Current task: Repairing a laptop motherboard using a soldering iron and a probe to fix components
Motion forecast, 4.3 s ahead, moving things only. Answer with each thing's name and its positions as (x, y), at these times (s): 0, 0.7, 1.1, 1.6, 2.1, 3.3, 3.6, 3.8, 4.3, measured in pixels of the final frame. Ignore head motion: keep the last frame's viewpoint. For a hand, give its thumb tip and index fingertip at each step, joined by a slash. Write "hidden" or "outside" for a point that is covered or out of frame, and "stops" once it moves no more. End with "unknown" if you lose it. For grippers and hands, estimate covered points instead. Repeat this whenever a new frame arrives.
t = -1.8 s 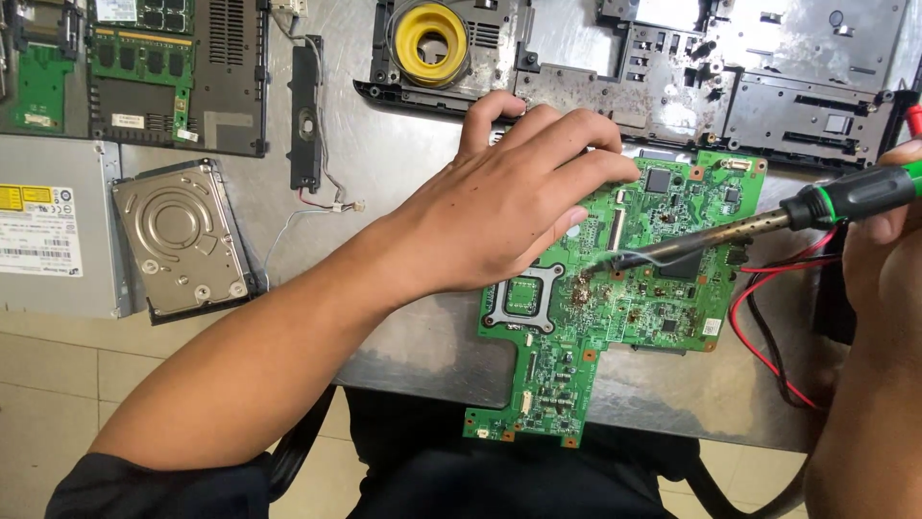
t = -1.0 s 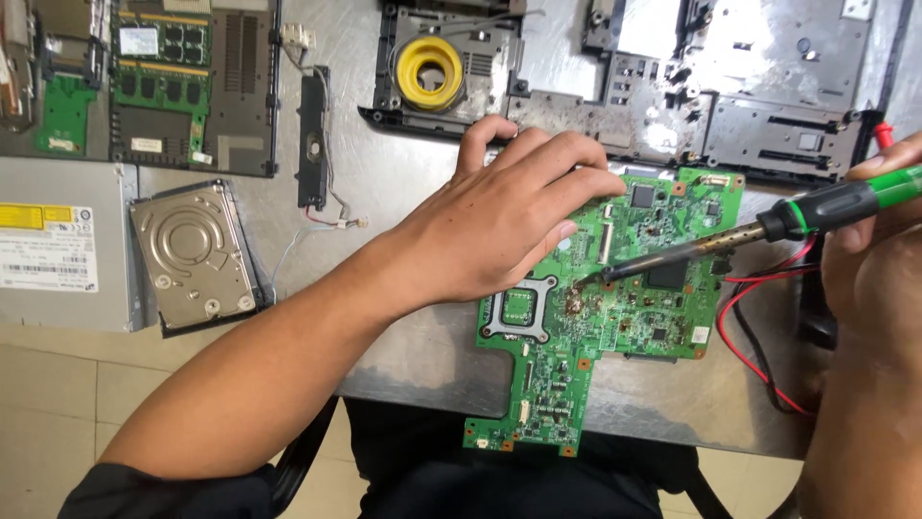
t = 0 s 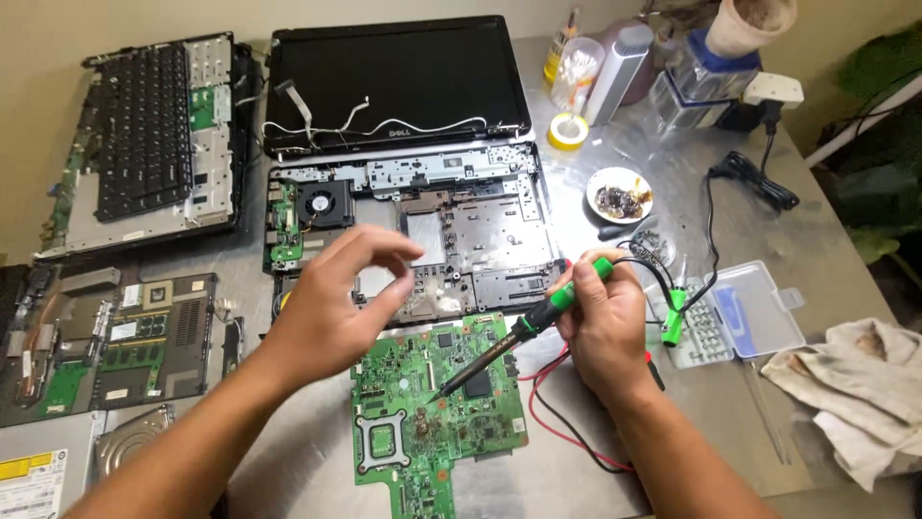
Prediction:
cotton swab with pale stick: hidden hidden hidden hidden hidden outside (571, 27) (572, 48) (580, 39)
left hand: (408, 278)/(421, 255) (534, 56)/(555, 52) unknown

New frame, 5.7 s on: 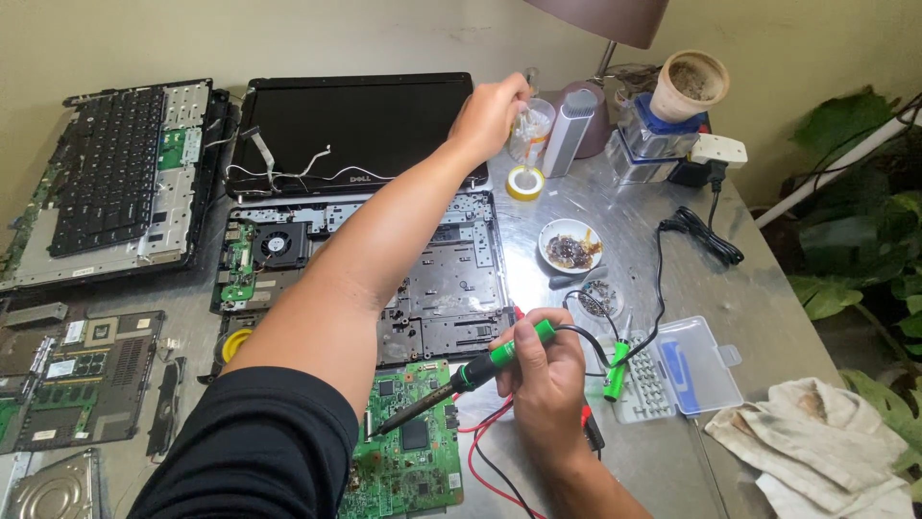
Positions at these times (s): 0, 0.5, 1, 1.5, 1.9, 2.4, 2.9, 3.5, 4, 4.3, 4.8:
green and black soldering iron: (471, 375) (471, 372) (470, 373) (473, 373) (474, 373) (490, 388) (442, 438) (448, 433) (442, 439) (461, 433) (463, 443)
cotton swab with pale stick: (524, 107) (535, 100) (534, 95) (500, 64) (510, 76) (444, 153) (425, 333) (415, 337) (388, 352) hidden hidden
left hand: (515, 107)/(519, 103) (516, 94)/(520, 93) (521, 109)/(522, 93) (501, 82)/(505, 87) (493, 100)/(509, 87) (429, 160)/(442, 154) (396, 338)/(415, 315) (396, 346)/(375, 318) (362, 374)/(337, 392) (366, 343)/(348, 343) (376, 362)/(345, 368)
right hand: (525, 325)/(523, 334) (525, 323)/(522, 332) (524, 323)/(521, 332) (525, 322)/(524, 332) (526, 323)/(524, 331) (542, 322)/(540, 343) (461, 315)/(444, 340) (440, 319)/(452, 343) (417, 337)/(434, 366) (445, 322)/(463, 352) (443, 330)/(461, 362)

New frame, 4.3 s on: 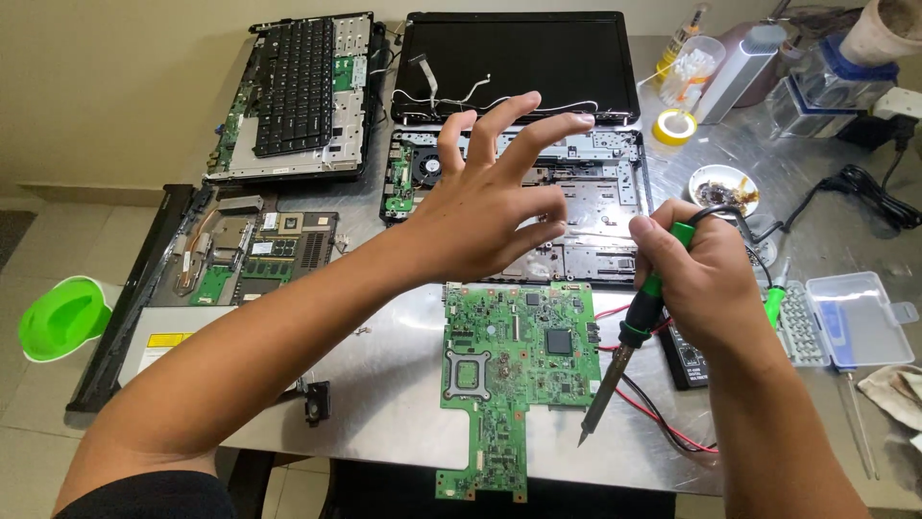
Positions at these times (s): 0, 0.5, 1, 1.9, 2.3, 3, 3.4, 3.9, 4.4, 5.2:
green and black soldering iron: (638, 321) (642, 329) (657, 329) (655, 341) (673, 344) (768, 346) (805, 371) (881, 390) (847, 376) (715, 353)
cotton swab with pale stick: hidden hidden hidden (618, 260) (642, 263) (776, 243) (826, 273) outside (902, 298) (700, 269)
left hand: (563, 229)/(546, 228) (571, 246)/(543, 248) (551, 241)/(541, 262) (591, 264)/(581, 266) (602, 262)/(598, 265) (602, 297)/(594, 298) (666, 271)/(656, 269) (732, 233)/(724, 235) (697, 210)/(676, 211) (688, 265)/(679, 272)
right hand: (635, 220)/(648, 250) (635, 226)/(649, 257) (657, 229)/(667, 253) (649, 242)/(659, 274) (679, 250)/(686, 274) (810, 239)/(816, 264) (861, 275)/(855, 304) outside outside/(915, 326) (733, 249)/(745, 278)

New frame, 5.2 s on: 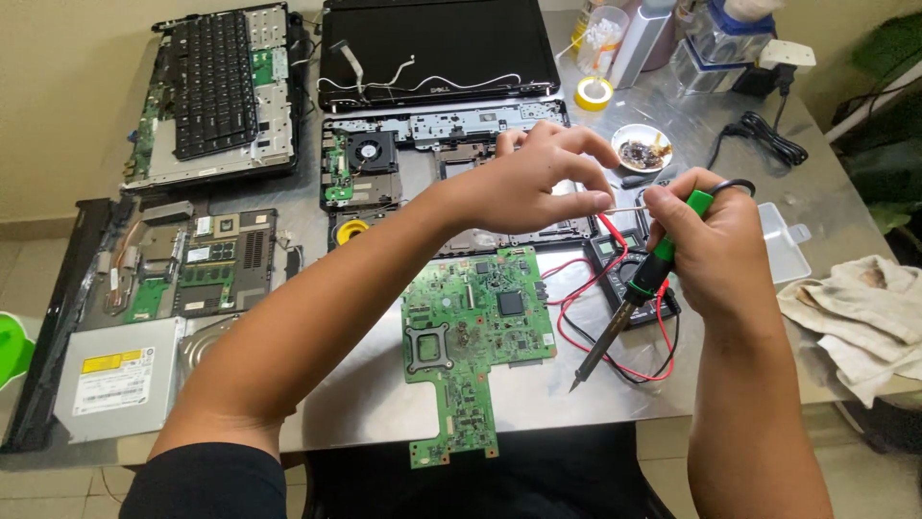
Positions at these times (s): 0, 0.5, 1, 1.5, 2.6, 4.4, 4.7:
green and black soldering iron: (645, 283) (673, 273) (676, 289) (673, 291) (589, 291) (627, 320) (627, 323)
cotton swab with pale stick: (624, 209) (654, 199) (654, 219) (649, 222) (511, 230) (441, 306) (442, 309)
left hand: (611, 204)/(606, 215) (579, 250)/(558, 238) (593, 260)/(568, 260) (582, 248)/(586, 252) (496, 240)/(509, 219) (422, 308)/(424, 307) (427, 313)/(426, 307)
right hand: (649, 188)/(662, 211) (687, 184)/(696, 208) (684, 201)/(693, 224) (679, 204)/(690, 224) (581, 202)/(593, 220) (650, 287)/(654, 306) (653, 287)/(657, 305)

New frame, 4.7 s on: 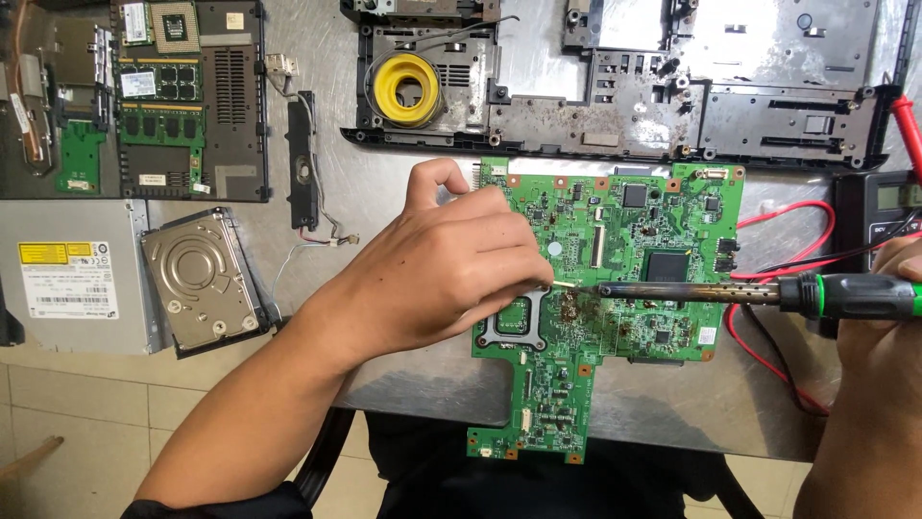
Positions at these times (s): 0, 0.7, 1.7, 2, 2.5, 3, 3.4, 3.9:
left hand: (530, 278)/(535, 282) (533, 289)/(524, 287) (536, 290)/(522, 292) (536, 287)/(518, 288) (534, 279)/(508, 291) (533, 273)/(490, 291) stops
right hand: (905, 260)/(892, 289) (904, 258)/(890, 293) (914, 268)/(900, 287) (908, 267)/(901, 284) (908, 264)/(895, 281) (903, 252)/(897, 274) stops

